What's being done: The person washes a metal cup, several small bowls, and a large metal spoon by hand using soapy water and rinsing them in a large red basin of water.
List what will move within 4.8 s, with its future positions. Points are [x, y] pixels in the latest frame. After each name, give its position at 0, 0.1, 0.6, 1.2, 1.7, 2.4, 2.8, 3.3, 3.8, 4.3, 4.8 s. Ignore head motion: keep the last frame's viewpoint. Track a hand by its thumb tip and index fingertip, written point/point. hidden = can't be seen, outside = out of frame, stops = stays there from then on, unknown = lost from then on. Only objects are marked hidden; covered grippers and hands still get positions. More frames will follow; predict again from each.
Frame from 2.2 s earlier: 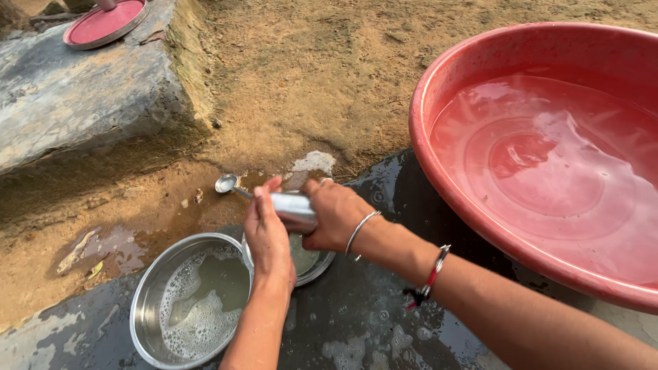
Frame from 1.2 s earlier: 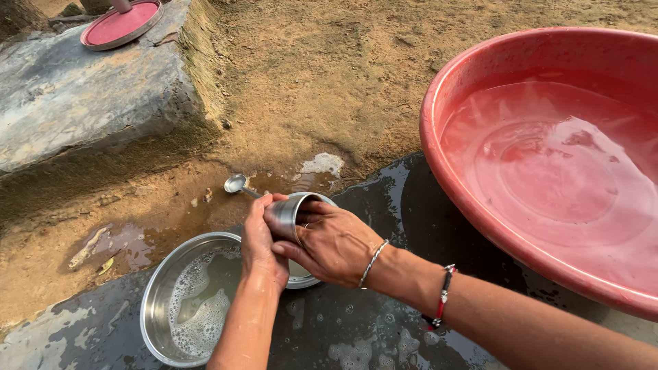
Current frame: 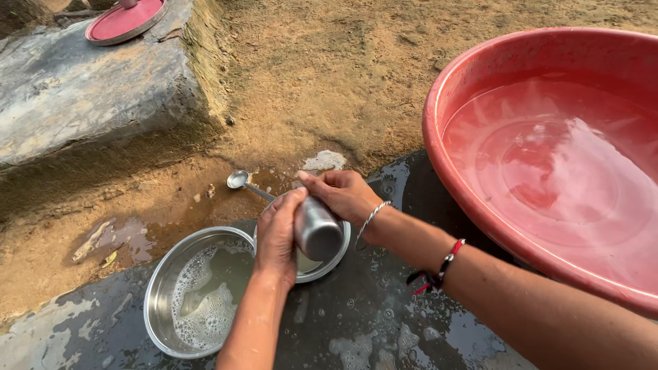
small steel cup: [317, 228] [318, 236] [315, 220] [298, 238] [290, 236] [300, 227] [319, 222] [285, 214] [303, 213] [294, 207] [315, 203]
left hand: [300, 191]/[312, 194] [291, 197]/[306, 213] [304, 190]/[314, 211] [270, 216]/[287, 217] [276, 217]/[289, 214] [282, 197]/[301, 204] [275, 191]/[302, 203] [269, 204]/[273, 205] [318, 216]/[291, 196] [272, 209]/[286, 221] [336, 222]/[312, 177]
right hand: [305, 175]/[304, 193] [291, 213]/[293, 209] [315, 256]/[311, 196] [306, 226]/[294, 209] [293, 215]/[289, 222] [317, 249]/[304, 200] [313, 206]/[305, 227] [311, 204]/[317, 200] [310, 178]/[312, 202] [301, 228]/[305, 220] [313, 223]/[324, 216]

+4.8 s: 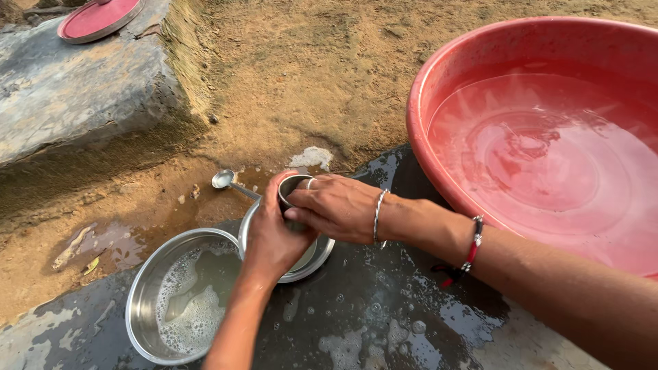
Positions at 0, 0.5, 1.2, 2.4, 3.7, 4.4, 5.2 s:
small steel cup: [296, 199] [317, 201] [330, 203] [324, 204] [280, 226] [313, 232] [312, 220]
left hand: [318, 218]/[293, 173] [337, 220]/[304, 180] [337, 218]/[327, 176] [306, 229]/[342, 184] [271, 208]/[287, 209] [296, 198]/[313, 220] [274, 185]/[298, 190]
right hand: [293, 220]/[305, 213] [494, 145]/[492, 153] [308, 227]/[306, 221] [337, 192]/[323, 190] [285, 227]/[287, 207] [291, 251]/[303, 235] [301, 188]/[297, 222]

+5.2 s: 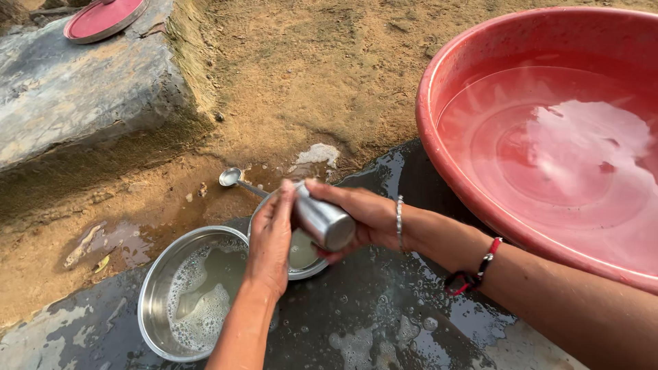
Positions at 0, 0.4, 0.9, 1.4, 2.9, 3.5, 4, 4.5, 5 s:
small steel cup: [323, 217] [298, 208] [300, 201] [304, 211] [311, 226] [318, 215] [326, 219] [338, 199] [334, 202]
left hand: [285, 182]/[308, 187] [291, 200]/[291, 201] [275, 184]/[301, 200] [308, 193]/[281, 181] [335, 218]/[322, 216] [299, 183]/[315, 199] [311, 193]/[324, 202] [364, 217]/[339, 181] [344, 219]/[337, 173]
right hand: [311, 185]/[307, 219] [321, 185]/[333, 195] [319, 200]/[312, 184] [323, 175]/[318, 194] [340, 190]/[341, 188] [504, 142]/[511, 146] [356, 131]/[341, 143] [492, 138]/[475, 135] [312, 229]/[329, 226]

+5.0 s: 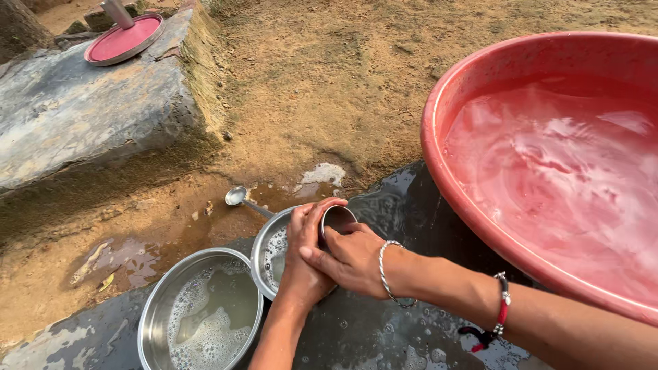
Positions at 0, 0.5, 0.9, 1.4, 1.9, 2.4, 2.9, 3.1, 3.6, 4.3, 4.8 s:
small steel cup: [337, 226] [316, 221] [319, 233] [340, 205] [283, 221] [307, 225] [297, 248] [303, 238] [322, 222] [360, 195] [489, 212]
left hand: [347, 244]/[340, 198] [345, 239]/[320, 192] [336, 252]/[321, 202] [350, 219]/[374, 182] [258, 210]/[291, 201] [272, 216]/[292, 222] [278, 232]/[297, 228] [266, 218]/[289, 223] [341, 218]/[345, 203] [361, 200]/[354, 212] [494, 227]/[487, 221]
right hand: [315, 253]/[332, 250] [305, 260]/[332, 247] [301, 218]/[309, 244] [363, 194]/[345, 189] [280, 218]/[274, 214] [294, 232]/[301, 208] [296, 232]/[283, 218] [298, 195]/[295, 216] [325, 246]/[311, 197] [354, 227]/[340, 166] [508, 220]/[485, 192]

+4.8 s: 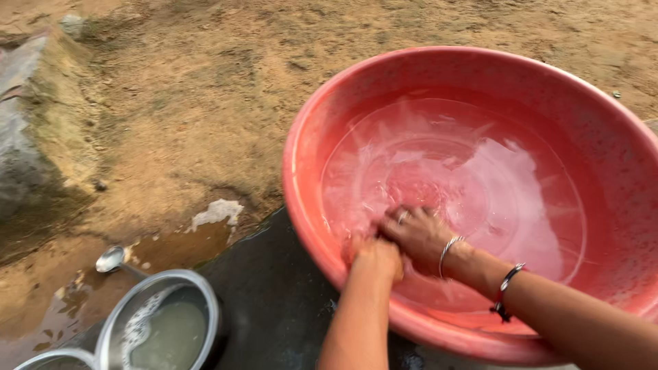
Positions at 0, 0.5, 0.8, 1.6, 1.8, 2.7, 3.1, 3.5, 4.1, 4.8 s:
small steel cup: [387, 236] [387, 228] [380, 196] [179, 311] [179, 295] [57, 338] [126, 321] [95, 355] [109, 349] [133, 342]
left hand: [393, 251]/[389, 244] [379, 232]/[376, 220] [387, 184]/[363, 185] [212, 339]/[175, 290] [213, 314]/[171, 265] [93, 348]/[27, 312] [135, 349]/[99, 303] [68, 335]/[132, 314] [84, 328]/[117, 316] [97, 321]/[133, 330]
right hand: [402, 244]/[378, 219] [380, 255]/[373, 224] [388, 172]/[364, 193] [364, 183]/[354, 190] [174, 261]/[173, 280] [173, 253]/[149, 263] [198, 259]/[188, 265] outside/[66, 361] outside/[65, 354] outside/[141, 317]

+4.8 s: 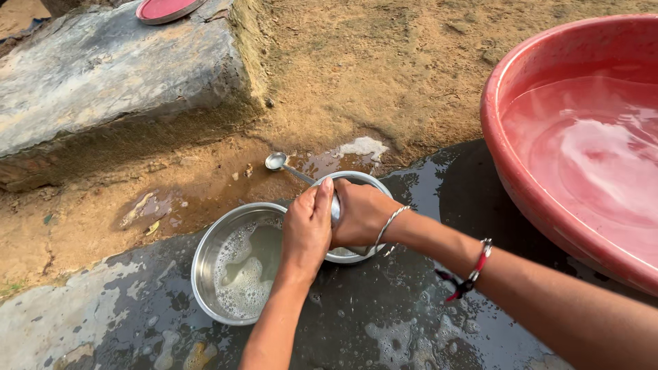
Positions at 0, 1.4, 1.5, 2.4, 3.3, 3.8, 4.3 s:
small steel cup: [335, 211] [338, 197] [343, 198] [355, 199] [329, 188] [332, 193] [101, 307]
left hand: [329, 181]/[333, 204] [328, 173]/[341, 185] [329, 166]/[353, 169] [329, 189]/[358, 200] [300, 188]/[318, 196] [324, 179]/[304, 165] [36, 332]/[91, 305]
right hand: [322, 241]/[335, 197] [332, 219]/[329, 158] [338, 216]/[319, 173] [531, 108]/[535, 129] [328, 218]/[318, 197] [373, 185]/[355, 180] [96, 330]/[125, 273]

